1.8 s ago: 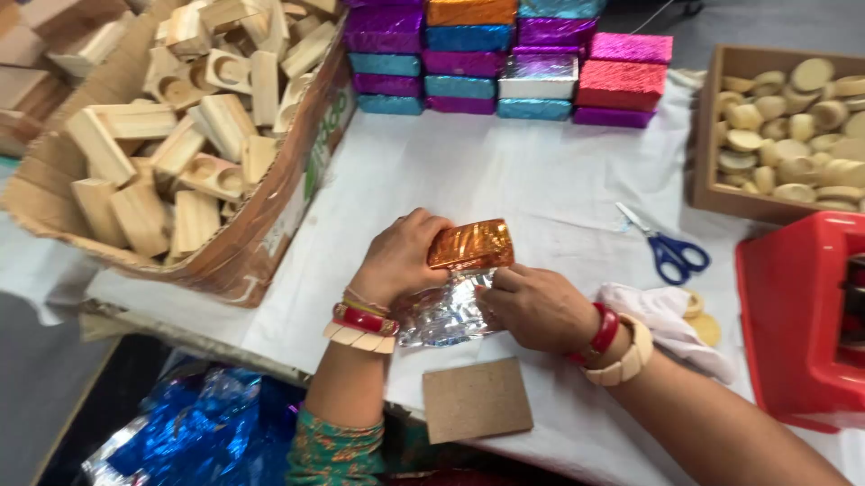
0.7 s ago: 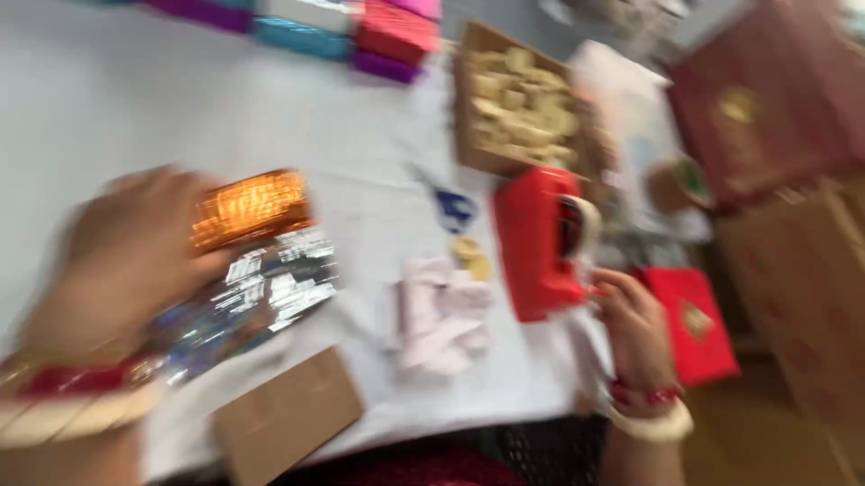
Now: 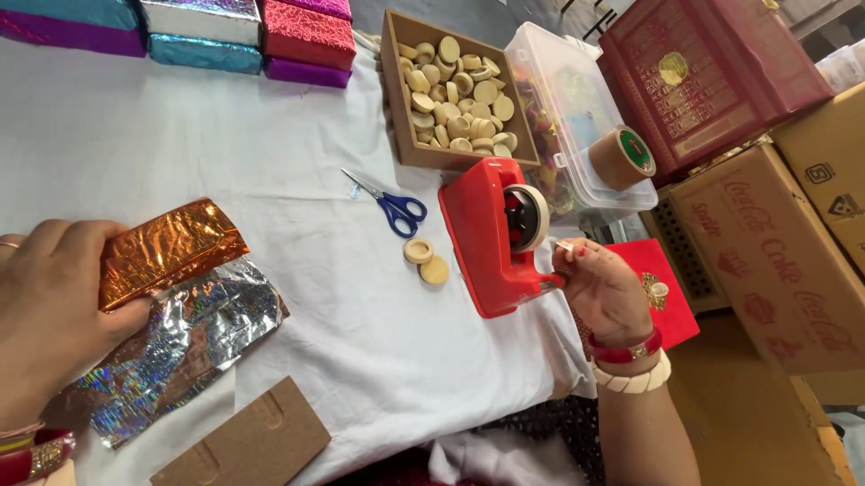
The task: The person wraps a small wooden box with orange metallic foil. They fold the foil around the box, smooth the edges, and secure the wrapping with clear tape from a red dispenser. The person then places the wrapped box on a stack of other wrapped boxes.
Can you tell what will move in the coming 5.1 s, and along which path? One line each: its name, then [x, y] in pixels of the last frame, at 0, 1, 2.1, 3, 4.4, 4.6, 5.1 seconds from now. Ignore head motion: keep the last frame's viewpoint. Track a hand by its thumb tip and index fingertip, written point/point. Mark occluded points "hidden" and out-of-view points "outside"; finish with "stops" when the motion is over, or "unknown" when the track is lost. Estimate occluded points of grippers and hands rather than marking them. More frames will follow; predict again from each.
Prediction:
small box in orange metallic foil: [165, 263] [129, 274] [135, 254] [190, 229] [178, 230] [178, 215] [174, 203]
pale pink cloth: [489, 459] [489, 459] [486, 429] [356, 352] stops
left hand: [144, 301]/[122, 235] [109, 305]/[78, 241] [103, 293]/[76, 228] [161, 278]/[134, 217] [160, 280]/[130, 215] [164, 273]/[131, 202] [163, 261]/[121, 184]
right hand: [583, 253]/[574, 256] [540, 298]/[541, 307] [521, 444]/[534, 423] [434, 255]/[436, 210] [195, 265]/[212, 261] [201, 250]/[221, 247] [231, 223]/[241, 221]

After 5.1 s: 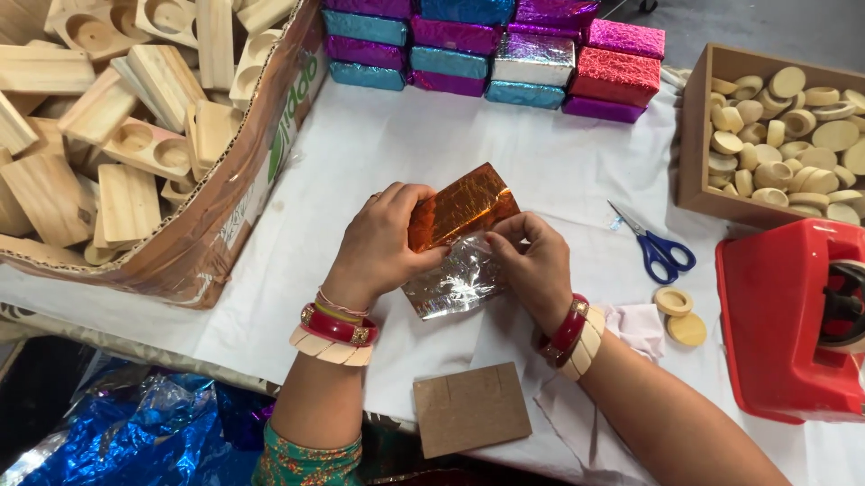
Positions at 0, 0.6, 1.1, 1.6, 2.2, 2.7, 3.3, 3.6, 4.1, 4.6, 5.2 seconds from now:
small box in orange metallic foil: [457, 212] [462, 212] [462, 216] [434, 211] [437, 208] [458, 234] [484, 250] [482, 247] [470, 246] [479, 253] [475, 267]
left hand: [441, 254]/[431, 195] [453, 250]/[439, 195] [449, 255]/[439, 200] [413, 244]/[409, 190] [418, 241]/[415, 173] [443, 265]/[449, 209] [459, 284]/[463, 246] [474, 334]/[467, 268] [441, 229]/[424, 227] [449, 232]/[435, 228] [448, 239]/[432, 233]
right hand: [489, 234]/[496, 234] [485, 239]/[477, 236] [476, 241]/[472, 235] [480, 299]/[469, 276] [482, 285]/[477, 280] [505, 295]/[496, 291] [505, 326]/[492, 321] [502, 287]/[496, 276] [513, 242]/[509, 220] [523, 222]/[523, 226] [521, 245]/[525, 245]

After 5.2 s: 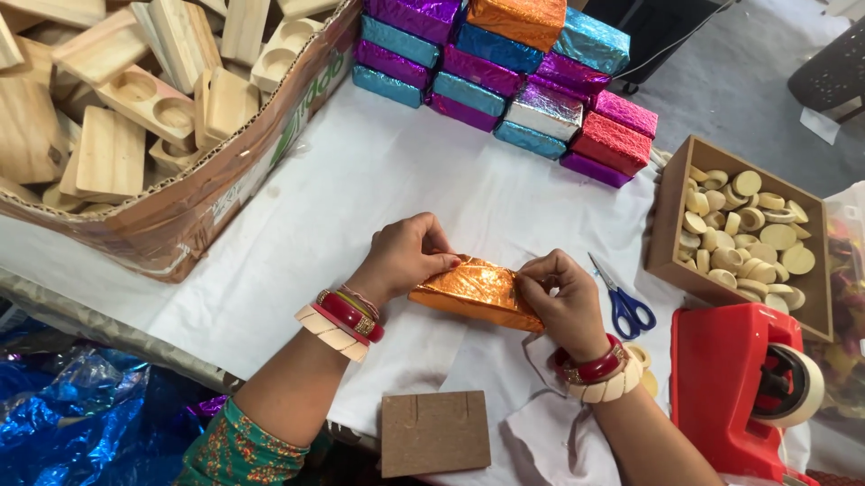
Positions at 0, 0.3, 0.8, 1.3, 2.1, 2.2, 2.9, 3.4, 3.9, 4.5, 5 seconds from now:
small box in orange metallic foil: [477, 292] [479, 295] [481, 297] [486, 299] [491, 300] [480, 296] [449, 212] [512, 262] [534, 308] [528, 311] [545, 320]
left hand: [456, 260]/[440, 251] [451, 258]/[439, 245] [453, 263]/[460, 270] [462, 332]/[468, 270] [454, 318]/[469, 267] [454, 317]/[467, 268] [418, 226]/[454, 223] [491, 294]/[497, 242] [500, 334]/[507, 285] [492, 336]/[501, 288] [509, 346]/[523, 293]
right hand: [523, 279]/[528, 279] [526, 281]/[533, 268] [523, 284]/[513, 279] [524, 284]/[512, 280] [512, 306]/[504, 280] [498, 324]/[492, 286] [836, 456]/[841, 447] [813, 476]/[793, 471] outside outside outside

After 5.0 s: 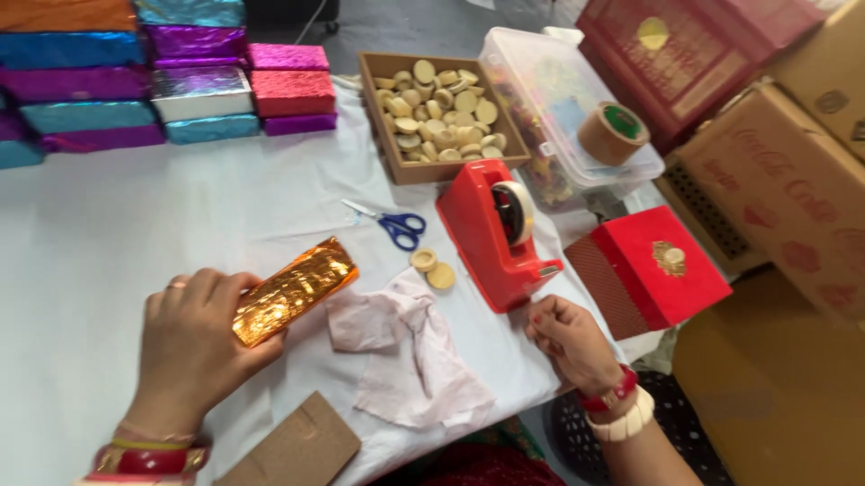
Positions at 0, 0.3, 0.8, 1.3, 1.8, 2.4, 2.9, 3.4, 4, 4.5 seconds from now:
small box in orange metallic foil: [293, 292] [302, 300] [310, 309] [312, 306] [309, 302] [324, 303] [315, 303] [279, 284] [278, 274] [280, 273]
left hand: [278, 337]/[253, 284] [296, 329]/[263, 285] [290, 315]/[296, 303] [288, 316]/[293, 306] [299, 316]/[307, 307] [293, 320]/[304, 306] [293, 315]/[297, 301] [280, 338]/[197, 235] [260, 314]/[257, 268] [267, 300]/[277, 279]
right hand: [538, 316]/[536, 319] [450, 342]/[442, 334] [346, 304]/[328, 301] [348, 307]/[310, 276] [328, 322]/[280, 239] [328, 270]/[302, 262] [330, 318]/[302, 243] [327, 283]/[307, 246] [338, 243]/[323, 227] [344, 242]/[328, 215]

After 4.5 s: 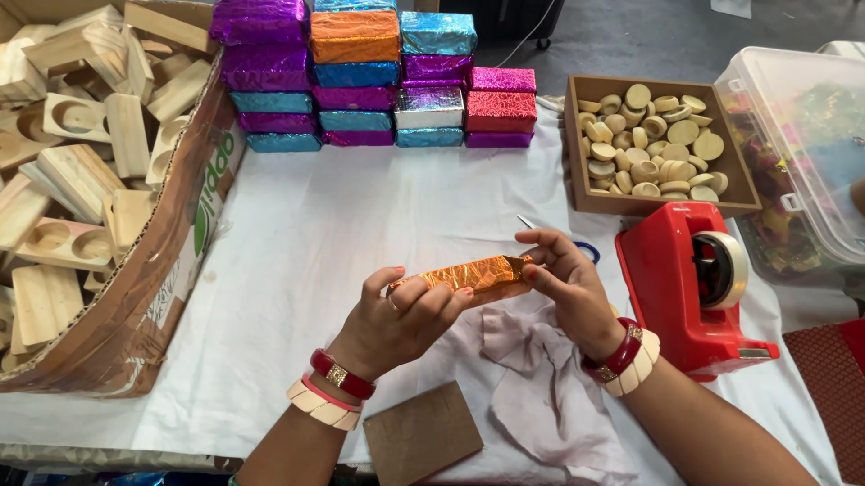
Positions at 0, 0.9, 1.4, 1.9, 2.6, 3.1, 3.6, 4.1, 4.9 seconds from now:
small box in orange metallic foil: [465, 282] [482, 288] [476, 305] [480, 299] [476, 297] [478, 299] stops
left hand: [450, 302]/[462, 289] [454, 309]/[450, 283] [465, 323]/[449, 256] [454, 310]/[447, 281] [461, 318]/[461, 299] [475, 318]/[464, 300] [475, 318]/[443, 309] [474, 314]/[470, 302] [475, 316]/[469, 310]
right hand: [528, 268]/[520, 237] [529, 296]/[511, 232] [488, 333]/[506, 252] [493, 315]/[534, 269] [497, 315]/[500, 295] [499, 310]/[503, 304] [503, 309]/[503, 302] [502, 312]/[505, 302] [496, 318]/[502, 308]

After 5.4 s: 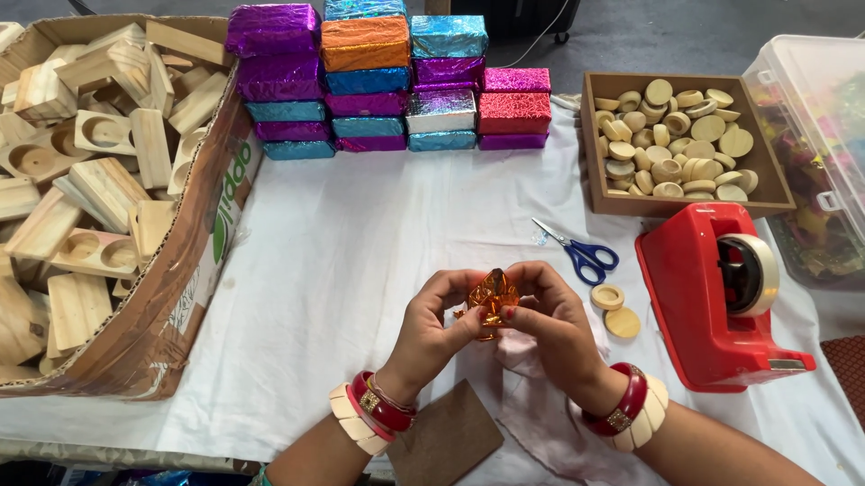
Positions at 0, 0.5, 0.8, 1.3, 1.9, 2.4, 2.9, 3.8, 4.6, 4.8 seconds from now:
small box in orange metallic foil: [491, 301] [491, 304] [491, 310] [489, 318] [485, 322] [487, 323] [489, 313] stops
left hand: [482, 311]/[483, 277] [477, 307]/[482, 289] [480, 311]/[485, 291] [469, 315]/[479, 309] [472, 321]/[474, 309] [456, 338]/[470, 300] [462, 334]/[442, 316] [472, 327]/[469, 317] [474, 322]/[474, 309] [472, 324]/[477, 313]
right hand: [510, 309]/[507, 280] [513, 308]/[513, 293] [514, 312]/[522, 299] [513, 318]/[513, 312] [505, 348]/[498, 318] [514, 340]/[507, 309] [514, 340]/[539, 290] [509, 336]/[519, 317] [513, 332]/[519, 322] [513, 334]/[522, 325]

